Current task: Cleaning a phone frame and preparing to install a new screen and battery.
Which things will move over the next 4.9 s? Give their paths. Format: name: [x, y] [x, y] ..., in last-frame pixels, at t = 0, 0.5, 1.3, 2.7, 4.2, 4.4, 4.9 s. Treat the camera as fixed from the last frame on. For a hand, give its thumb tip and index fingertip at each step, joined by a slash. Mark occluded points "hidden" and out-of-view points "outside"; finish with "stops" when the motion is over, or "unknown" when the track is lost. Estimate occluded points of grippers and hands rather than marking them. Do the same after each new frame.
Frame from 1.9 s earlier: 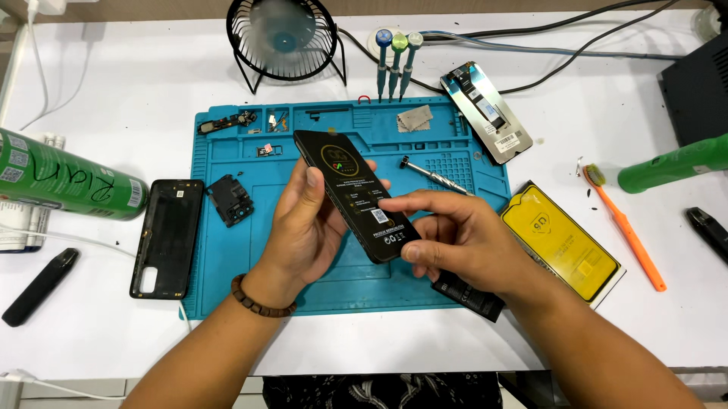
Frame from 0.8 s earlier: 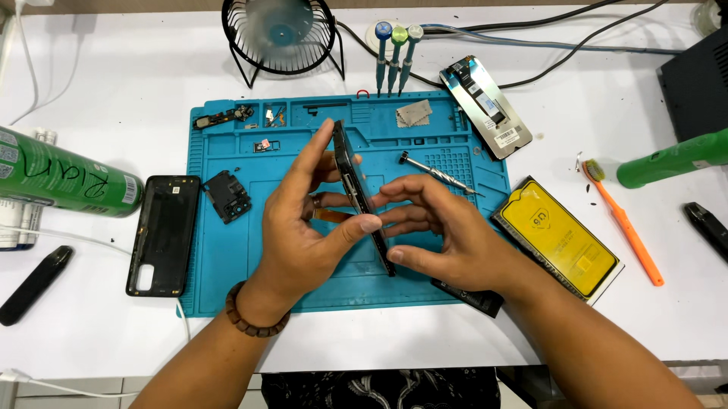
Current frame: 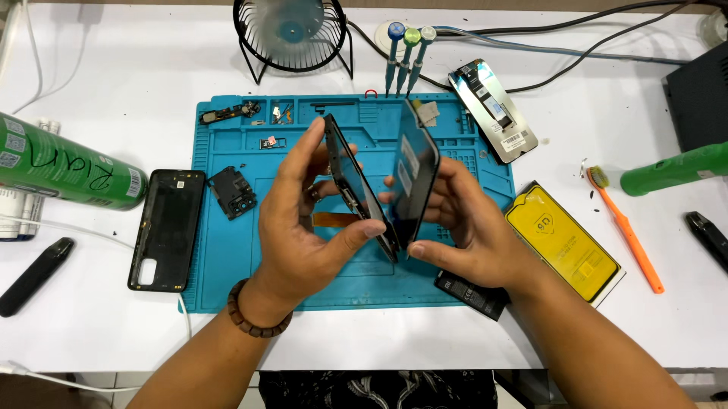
black phone frame with motherboard: [357, 189] [330, 183] [311, 215] [303, 240] stops
replacement screen with orange flex cable: [414, 178] [493, 136] [638, 143] [403, 363] [406, 392] stops
left hand: [381, 225]/[319, 127] [346, 230]/[274, 125] [313, 196]/[324, 167] [382, 285]/[383, 271] [400, 323]/[404, 326] [400, 323]/[387, 346] [399, 323]/[392, 339]
right hand: [410, 249]/[411, 171] [463, 223]/[465, 135] [544, 214]/[599, 92] [453, 347]/[444, 315] [423, 312]/[463, 303] [424, 311]/[460, 301] [419, 312]/[450, 295]

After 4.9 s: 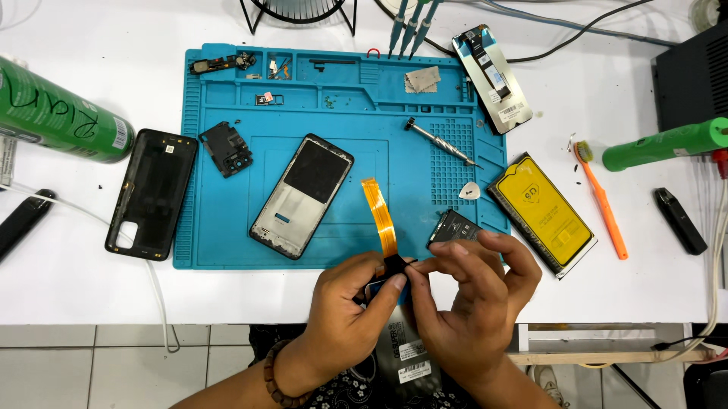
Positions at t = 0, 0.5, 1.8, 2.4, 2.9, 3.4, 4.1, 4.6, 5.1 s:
left hand: [400, 275]/[391, 290] [394, 268]/[390, 294] [402, 285]/[408, 262] [392, 297]/[411, 272] [388, 305]/[413, 271] [411, 270]/[419, 279] [410, 277]/[415, 292] [409, 279]/[416, 292] [415, 281]/[422, 291]
right hand: [418, 266]/[451, 249] [404, 288]/[431, 282] [463, 282]/[440, 291] [409, 328]/[405, 324] [403, 319]/[405, 321] [403, 323]/[409, 330] stops

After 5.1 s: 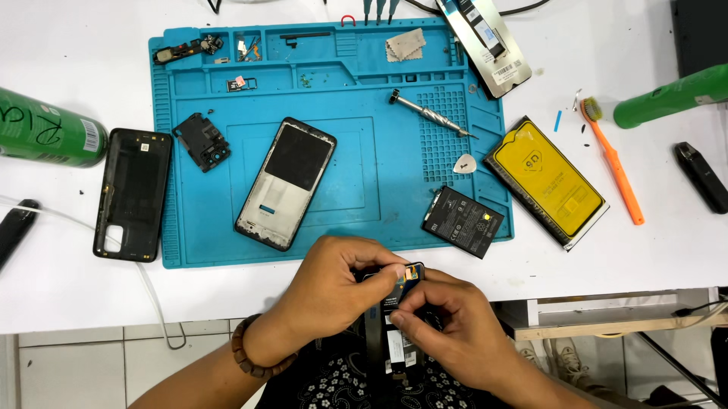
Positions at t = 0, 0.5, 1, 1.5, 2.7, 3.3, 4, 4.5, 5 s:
replacement screen with orange flex cable: [395, 331] [395, 328] [397, 325] [398, 325] [397, 324] [399, 324] [447, 250] [451, 248] [457, 256]
left hand: [404, 268]/[413, 277] [408, 273]/[417, 276] [408, 278]/[419, 272] [393, 276]/[416, 273] [386, 278]/[402, 259] [365, 278]/[399, 254] [384, 235]/[366, 186] [354, 221]/[361, 192] [343, 226]/[354, 191]
right hand: [392, 313]/[401, 321] [395, 318]/[406, 328] [420, 280]/[423, 252] [419, 274]/[418, 264] [421, 266]/[417, 257] [421, 264]/[418, 255] [398, 297]/[456, 195] [413, 296]/[454, 189] [427, 302]/[471, 192]

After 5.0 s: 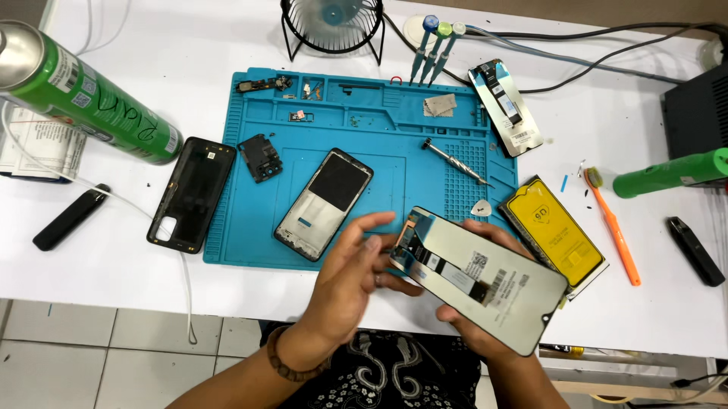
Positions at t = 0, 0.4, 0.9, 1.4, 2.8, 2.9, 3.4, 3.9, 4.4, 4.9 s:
black phone frame with motherboard: [324, 204] [328, 201] [341, 203] [378, 139] [383, 150] [386, 151] [405, 165] [407, 168] stops
replacement screen with orange flex cable: [478, 279] [527, 231] [531, 216] [490, 139] [445, 164] [444, 165] [438, 161] [434, 166] [431, 167] [421, 172]
left hand: [381, 242]/[391, 216] [349, 212]/[308, 158] [349, 190]/[341, 184] [342, 85]/[402, 93] [378, 138]/[376, 111] [384, 143]/[379, 113] [412, 168]/[394, 128] [418, 175]/[396, 132] [420, 180]/[396, 133] [424, 191]/[396, 141]
right hand: [448, 316]/[493, 227] [526, 277]/[523, 193] [545, 255]/[505, 191] [486, 157]/[474, 116] [437, 199]/[452, 142] [435, 200]/[450, 142] [431, 194]/[450, 136] [426, 195]/[447, 136] [420, 201]/[444, 136] [409, 207]/[434, 142]

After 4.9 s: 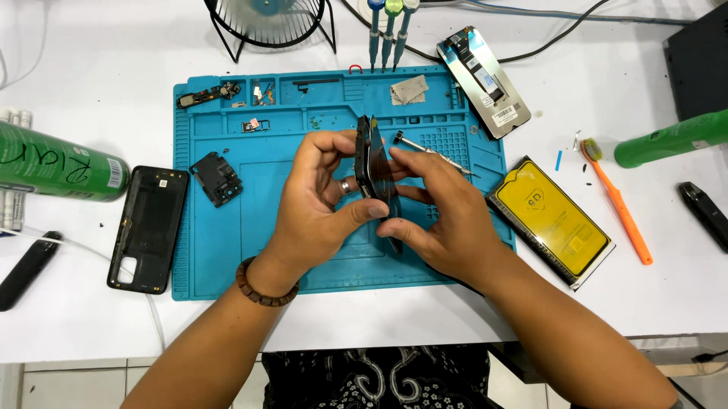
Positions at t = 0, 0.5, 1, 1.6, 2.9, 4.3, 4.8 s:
black phone frame with motherboard: [371, 184] [371, 187] [352, 180] [367, 187] [320, 172] stops
replacement screen with orange flex cable: [383, 184] [379, 187] [358, 175] hidden hidden hidden hidden
left hand: [386, 209]/[350, 152] [390, 217]/[356, 158] [357, 195]/[333, 152] [341, 169]/[302, 161] [278, 172]/[329, 117] [285, 163]/[332, 119] [286, 165]/[327, 120]
right hand: [374, 227]/[394, 147] [372, 235]/[387, 156] [372, 232]/[362, 165] [414, 206]/[359, 191] [406, 234]/[408, 190] [401, 236]/[402, 213] [396, 232]/[398, 213]

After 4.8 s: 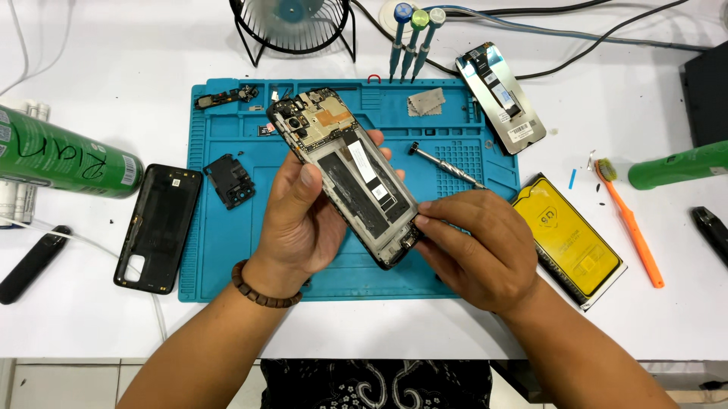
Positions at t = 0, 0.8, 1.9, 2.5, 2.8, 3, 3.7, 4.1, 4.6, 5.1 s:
black phone frame with motherboard: [346, 177] [353, 180] [356, 174] [353, 174] [356, 177] [385, 197] [413, 222] [409, 222] stops
left hand: [313, 169]/[352, 125] [317, 178]/[363, 136] [332, 177]/[377, 144] [333, 173]/[373, 146] [343, 193]/[373, 133] [386, 228]/[392, 131] [411, 261]/[421, 165] [394, 256]/[421, 166] stops
right hand: [416, 242]/[419, 222] [432, 243]/[433, 220] [428, 238]/[435, 214] [425, 232]/[425, 217] [436, 249]/[436, 220] [449, 233]/[451, 202] [425, 227]/[445, 200] [425, 229]/[433, 204] [425, 228]/[425, 202] [426, 225]/[424, 202]

